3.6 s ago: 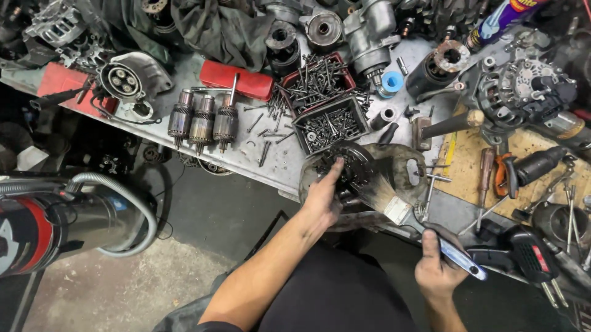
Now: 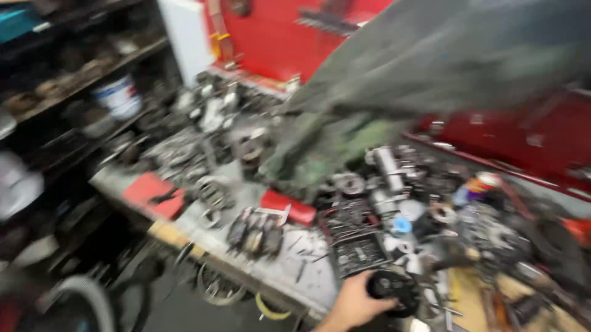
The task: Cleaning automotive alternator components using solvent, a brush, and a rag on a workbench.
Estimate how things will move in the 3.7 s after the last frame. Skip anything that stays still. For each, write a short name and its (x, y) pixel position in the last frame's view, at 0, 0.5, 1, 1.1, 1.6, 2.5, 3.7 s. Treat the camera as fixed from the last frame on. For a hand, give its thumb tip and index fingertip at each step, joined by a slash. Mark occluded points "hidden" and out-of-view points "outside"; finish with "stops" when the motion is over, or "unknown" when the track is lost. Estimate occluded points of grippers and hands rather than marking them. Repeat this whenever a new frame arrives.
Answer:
round black alternator housing: (392, 291) (437, 304) (434, 301) (437, 307) (448, 319) (440, 317) outside
left hand: (392, 303)/(383, 281) (431, 314)/(420, 286) (431, 313)/(407, 282) (434, 318)/(411, 288) (449, 330)/(421, 296) (440, 326)/(424, 308) outside

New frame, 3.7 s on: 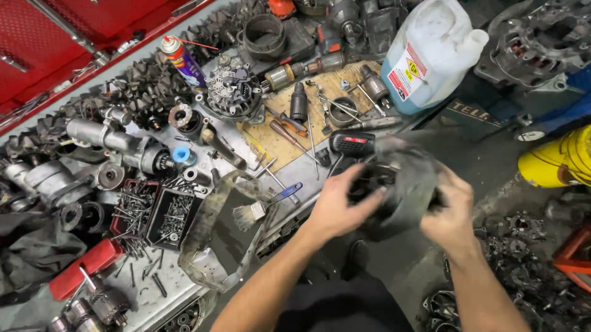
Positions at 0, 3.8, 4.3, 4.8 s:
dark grey rag: (408, 189) hidden hidden (464, 249)

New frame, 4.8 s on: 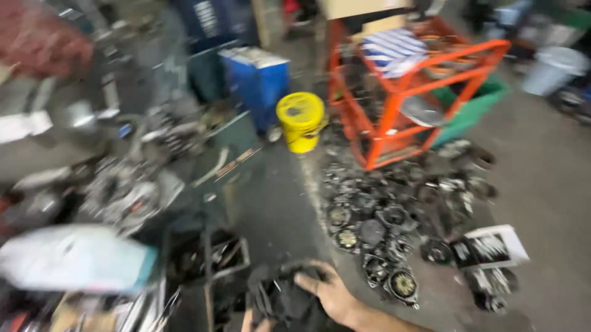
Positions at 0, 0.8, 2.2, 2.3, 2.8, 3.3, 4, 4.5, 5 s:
dark grey rag: (286, 297) outside outside outside outside outside outside outside outside
left hand: (264, 321)/(266, 309) outside outside outside outside outside outside outside outside
right hand: (300, 279)/(291, 266) outside outside outside outside outside outside outside outside

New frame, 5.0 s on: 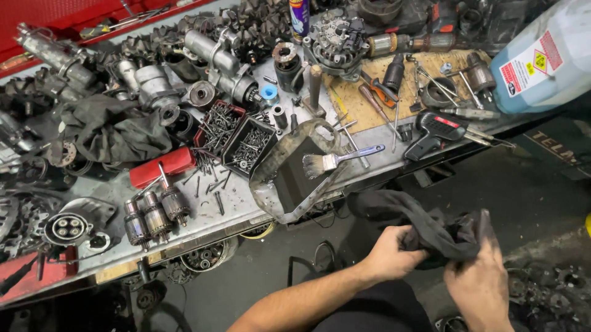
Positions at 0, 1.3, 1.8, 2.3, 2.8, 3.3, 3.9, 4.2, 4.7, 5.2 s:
dark grey rag: (430, 231) (430, 245) (425, 245) (429, 238) (442, 243) (458, 234) (460, 242) (446, 240) (455, 219) (435, 240)
left hand: (422, 254)/(429, 246) (406, 252)/(410, 249) (403, 241)/(409, 235) (406, 240)/(416, 240) (411, 228)/(422, 222) (430, 224)/(441, 216) (427, 231)/(440, 227) (419, 222)/(427, 220) (426, 219)/(433, 214) (424, 242)/(420, 243)
right hand: (457, 264)/(485, 218) (461, 277)/(459, 262) (454, 273)/(454, 261) (455, 253)/(459, 233) (484, 248)/(490, 234) (509, 247)/(513, 210) (499, 240)/(507, 224) (487, 240)/(492, 224) (453, 232)/(495, 212) (459, 234)/(457, 223)

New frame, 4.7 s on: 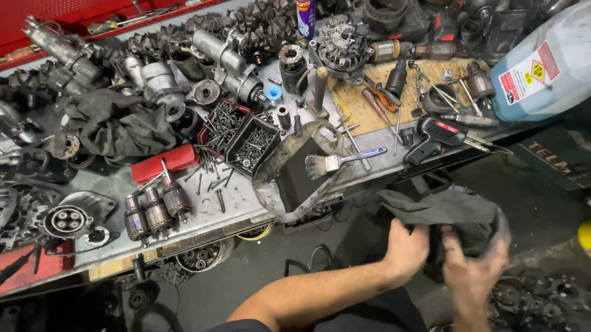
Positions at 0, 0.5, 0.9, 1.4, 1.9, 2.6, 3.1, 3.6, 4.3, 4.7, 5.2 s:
dark grey rag: (452, 221) (432, 242) (424, 241) (422, 244) (417, 253) (429, 239) (430, 252) (427, 249) (427, 227) (429, 232) (437, 232)
left hand: (424, 221)/(431, 217) (422, 244)/(418, 245) (422, 238)/(421, 236) (433, 256)/(434, 250) (421, 238)/(428, 240) (432, 254)/(441, 244) (426, 238)/(422, 231) (433, 252)/(432, 241) (423, 212)/(417, 215) (429, 214)/(428, 212) (419, 207)/(415, 203)
right hand: (450, 234)/(491, 215) (455, 237)/(453, 226) (455, 246)/(457, 215) (441, 263)/(447, 237) (432, 263)/(433, 238) (448, 268)/(451, 253) (450, 262)/(470, 250) (442, 265)/(450, 240) (441, 251)/(464, 224) (465, 245)/(464, 221) (445, 246)/(471, 220)

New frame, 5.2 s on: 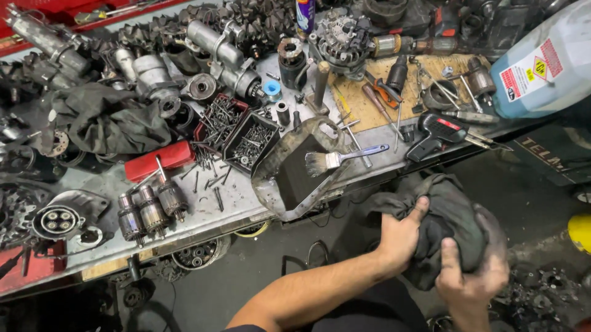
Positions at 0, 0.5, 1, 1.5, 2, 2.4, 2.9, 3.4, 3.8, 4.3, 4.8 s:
dark grey rag: (441, 226) (447, 236) (450, 223) (449, 225) (446, 228) (478, 221) (454, 221) (467, 232) (472, 242) (476, 238) (446, 232)
left hand: (422, 201)/(418, 196) (428, 211)/(428, 208) (428, 205)/(426, 201) (433, 202)/(434, 202) (452, 225)/(453, 212) (466, 235)/(471, 229) (454, 217)/(451, 225) (459, 233)/(453, 237) (469, 246)/(469, 239) (474, 251)/(471, 242) (448, 225)/(440, 221)
right hand: (451, 241)/(478, 215) (459, 248)/(460, 218) (455, 245)/(492, 218) (451, 248)/(490, 223) (482, 245)/(484, 222) (531, 246)/(546, 239) (477, 249)/(505, 214) (526, 267)/(530, 247) (522, 265)/(528, 248) (516, 264)/(534, 255) (478, 250)/(488, 245)

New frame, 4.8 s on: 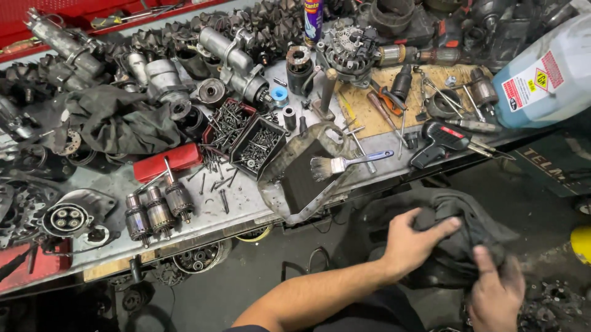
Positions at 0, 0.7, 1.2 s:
left hand: (456, 228)/(447, 224) (458, 243)/(430, 233) (449, 224)/(438, 221)
right hand: (484, 256)/(494, 251) (479, 277)/(483, 254) (467, 264)/(478, 254)

